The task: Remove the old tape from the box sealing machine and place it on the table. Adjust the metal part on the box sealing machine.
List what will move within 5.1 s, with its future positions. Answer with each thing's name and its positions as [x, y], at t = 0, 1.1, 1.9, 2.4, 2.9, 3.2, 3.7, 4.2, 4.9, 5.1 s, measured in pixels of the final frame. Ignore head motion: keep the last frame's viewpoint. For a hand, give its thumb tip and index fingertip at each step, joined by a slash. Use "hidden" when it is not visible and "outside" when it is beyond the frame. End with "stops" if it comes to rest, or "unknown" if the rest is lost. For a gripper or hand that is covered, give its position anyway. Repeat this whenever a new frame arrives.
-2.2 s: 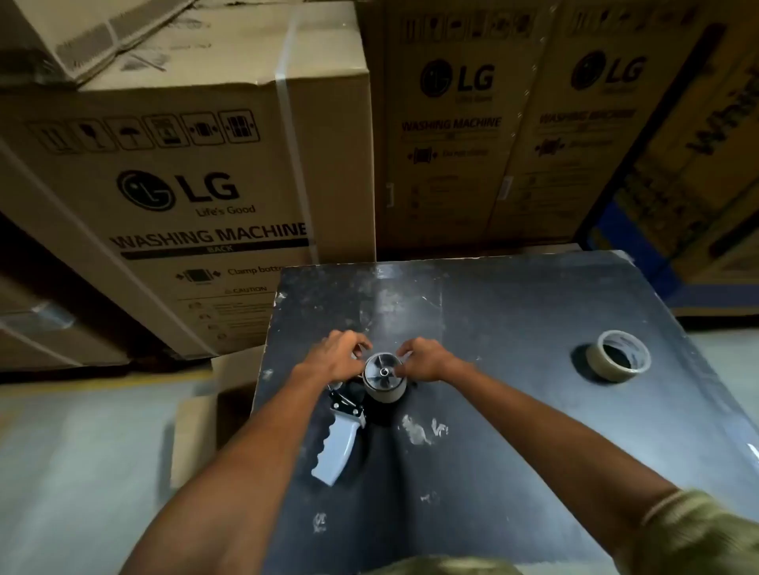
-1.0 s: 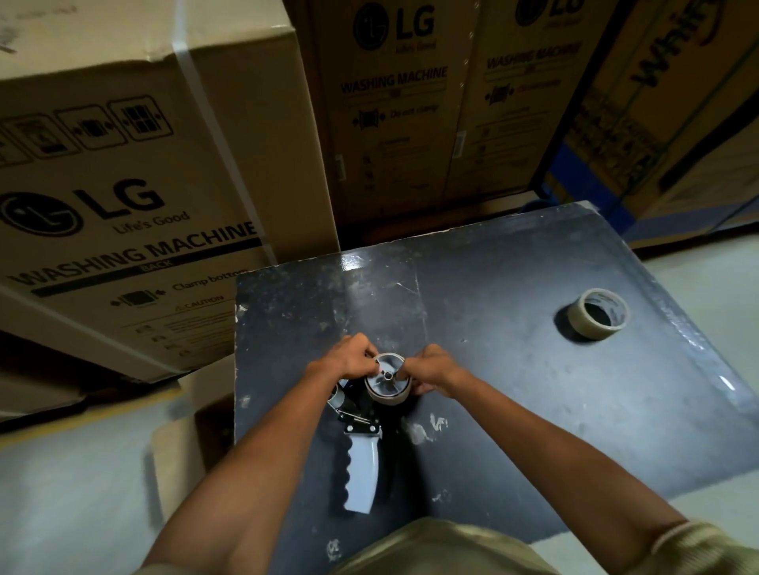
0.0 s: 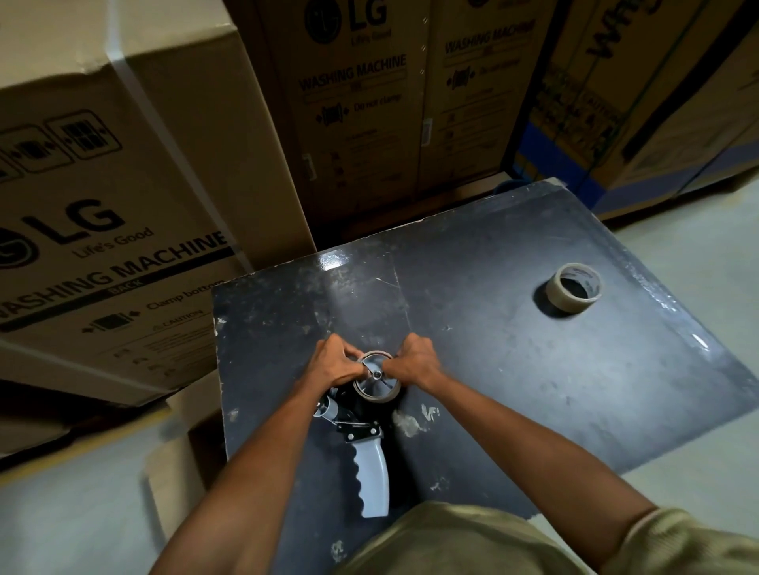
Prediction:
grey and black tape gun dispenser: [361, 427] [363, 429] [364, 431] [366, 428] [380, 423] [410, 421] [406, 416] stops
used tape core with red inside: [376, 377] [374, 375] [374, 377] [375, 375] [394, 366] [432, 374] [514, 408] [628, 393] [684, 372] [676, 374]
left hand: [368, 377]/[370, 364] [367, 408]/[358, 374] [358, 399]/[349, 380] [367, 397]/[351, 376] [382, 399]/[362, 374] [418, 400]/[397, 369] [467, 422]/[464, 379] [597, 424]/[584, 376] [631, 401]/[613, 359] [608, 393]/[589, 352]
right hand: [378, 364]/[396, 368] [365, 410]/[380, 356] [362, 399]/[370, 356] [366, 401]/[370, 356] [381, 392]/[394, 353] [418, 403]/[435, 362] [497, 431]/[526, 394] [611, 410]/[638, 385] [663, 380]/[704, 356] [664, 359]/[687, 335]

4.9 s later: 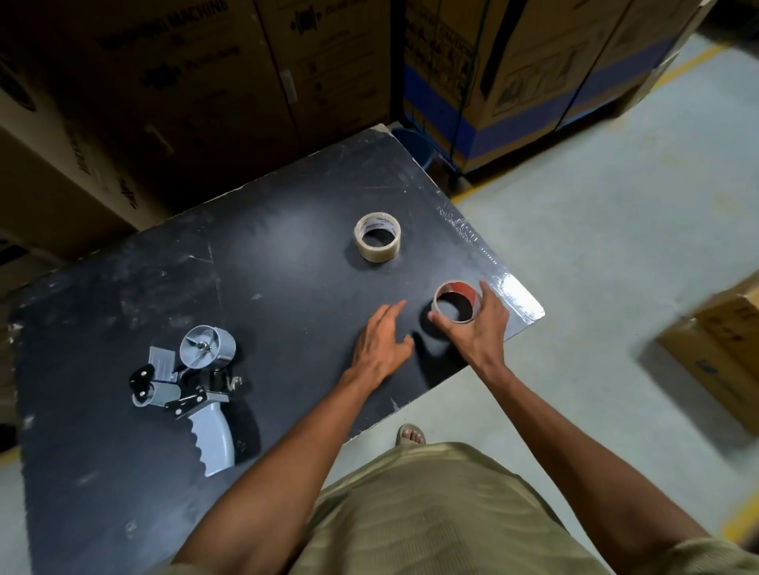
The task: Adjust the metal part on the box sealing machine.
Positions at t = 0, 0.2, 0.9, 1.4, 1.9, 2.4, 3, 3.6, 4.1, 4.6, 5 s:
grey and black tape gun dispenser: [197, 396] [197, 396] [197, 396] [182, 403] [164, 407] [106, 389] [71, 403] [36, 431] outside outside outside
left hand: [409, 339]/[400, 302] [385, 335]/[374, 299] [184, 410]/[183, 381] [146, 449]/[150, 426] [154, 440]/[158, 427] [92, 378]/[150, 379] [81, 363]/[129, 372] [98, 363]/[132, 379] [103, 373]/[134, 384] [130, 379]/[171, 380] [143, 380]/[190, 382]
right hand: [431, 315]/[477, 286] [416, 296]/[446, 270] [236, 396]/[255, 413] [165, 443]/[189, 445] [171, 430]/[170, 432] [138, 405]/[150, 408] [128, 408]/[148, 407] [140, 403]/[160, 404] [147, 409]/[161, 406] [158, 396]/[167, 397] [179, 380]/[190, 384]

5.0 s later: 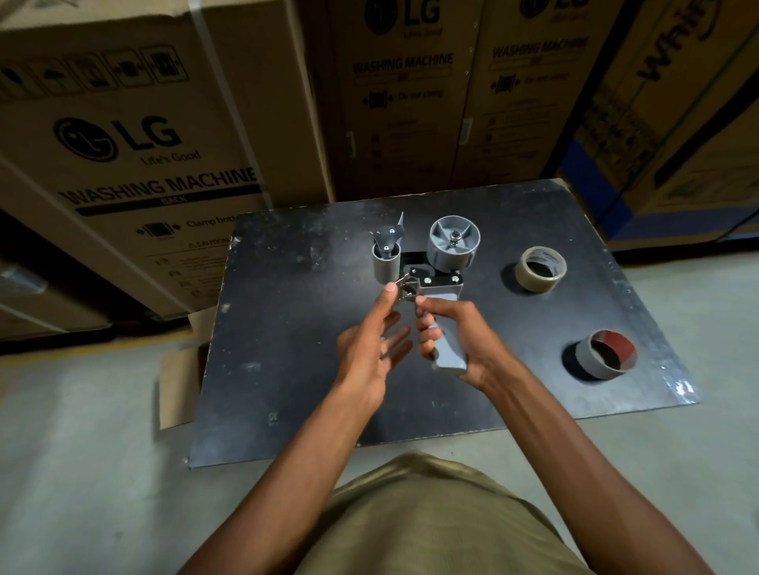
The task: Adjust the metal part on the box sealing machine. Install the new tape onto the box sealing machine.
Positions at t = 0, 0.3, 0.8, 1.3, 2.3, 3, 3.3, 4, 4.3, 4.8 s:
grey and black tape gun dispenser: [433, 281] [428, 298] [427, 325] [430, 329] [430, 319] stops
tan roll of packing tape: [541, 269] [541, 269] [541, 269] [541, 269] [528, 272] [516, 272] [512, 281] [491, 288] [499, 289] [505, 281]
left hand: [394, 291]/[401, 313] [354, 321]/[371, 327] [362, 335]/[378, 341] [377, 327]/[395, 333] [489, 295]/[505, 299] [514, 263]/[510, 282] [513, 287]/[507, 265] [482, 282]/[474, 269] [494, 290]/[482, 272] [503, 301]/[490, 262]
right hand: [413, 303]/[420, 309] [415, 326]/[421, 325] [418, 353]/[421, 352] [417, 353]/[420, 357] [525, 292]/[527, 284] [521, 264]/[510, 270] [523, 246]/[505, 270] [503, 273]/[490, 279] [512, 266]/[501, 274] [516, 273]/[508, 270]

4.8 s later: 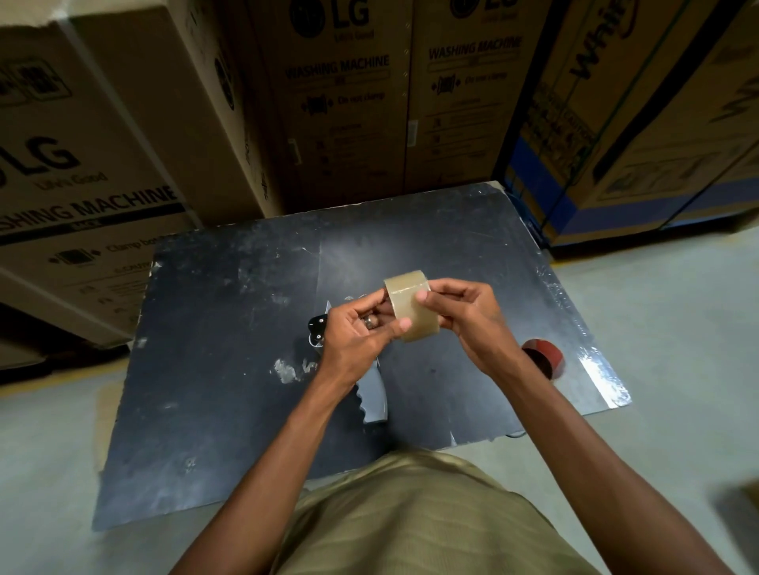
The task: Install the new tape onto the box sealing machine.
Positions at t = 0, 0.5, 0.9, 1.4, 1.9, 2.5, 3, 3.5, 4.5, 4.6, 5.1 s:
tan roll of packing tape: [412, 305] [429, 314] [391, 298] [350, 301] [355, 280] [350, 294] [354, 294] stops
left hand: [409, 328]/[396, 285] [423, 344]/[417, 300] [391, 314]/[356, 275] [332, 292]/[340, 291] [305, 271]/[315, 268] [317, 303]/[339, 280] [360, 327]/[353, 270] [369, 329]/[362, 278] [369, 324]/[358, 282] [371, 326]/[359, 283] [366, 333]/[357, 288]
right hand: [418, 298]/[414, 294] [430, 273]/[447, 317] [403, 322]/[391, 297] [368, 309]/[358, 294] [366, 297]/[361, 284] [359, 324]/[352, 318] [368, 321]/[382, 277] [371, 329]/[374, 294] [372, 326]/[378, 293] [375, 327]/[379, 291] [369, 332]/[371, 290]

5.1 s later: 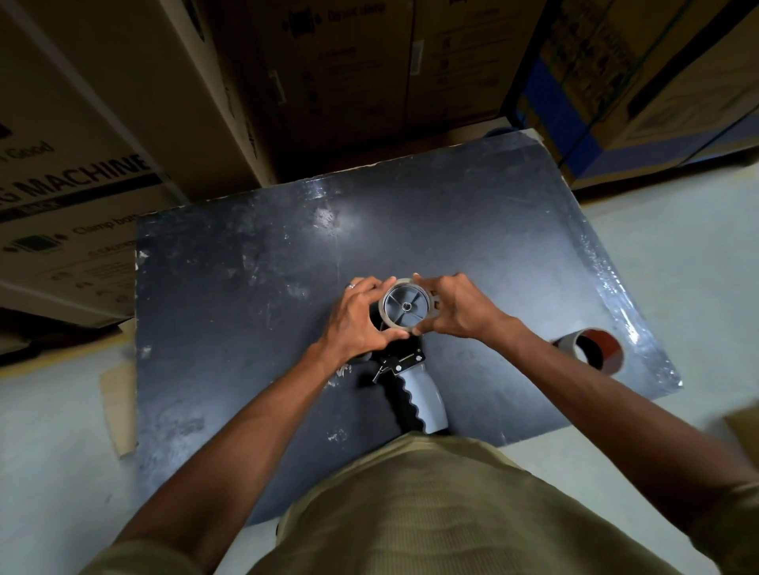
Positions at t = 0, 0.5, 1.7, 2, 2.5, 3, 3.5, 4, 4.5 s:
left hand: [409, 336]/[392, 280] [409, 337]/[392, 282] [411, 338]/[390, 283] [409, 337]/[389, 283] [407, 336]/[387, 282] [381, 333]/[372, 333] [384, 336]/[374, 337] [386, 347]/[383, 349] [378, 354]/[375, 357]
right hand: [413, 336]/[410, 283] [412, 336]/[414, 281] [404, 339]/[411, 280] [405, 339]/[412, 280] [414, 344]/[418, 287] [416, 340]/[426, 301] [401, 387]/[420, 394] [401, 382]/[408, 383] [401, 382]/[407, 385]

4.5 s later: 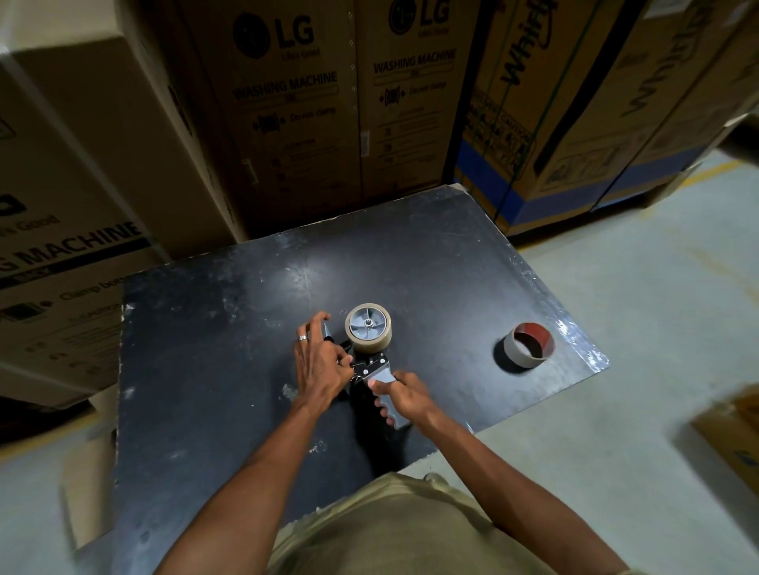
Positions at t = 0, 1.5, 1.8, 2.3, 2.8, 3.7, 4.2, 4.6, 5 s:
grey and black tape gun dispenser: [370, 364] [366, 368] [365, 367] [366, 367] [365, 368] [365, 368] [354, 372] stops
tan roll of packing tape: [368, 327] [369, 330] [368, 330] [369, 330] [366, 331] [366, 330] [368, 331] [372, 330] [382, 333]
left hand: [348, 363]/[346, 366] [326, 397]/[325, 399] [317, 401]/[316, 402] [300, 404]/[296, 409] [295, 380]/[300, 383] [312, 367]/[318, 370] [306, 390]/[319, 365] [307, 395]/[319, 366] [315, 391]/[324, 358]
right hand: [370, 384]/[378, 390] [369, 389]/[380, 391] [368, 388]/[378, 390] [367, 389]/[378, 394] [368, 388]/[379, 391] [364, 390]/[386, 387] [347, 387]/[360, 372] stops

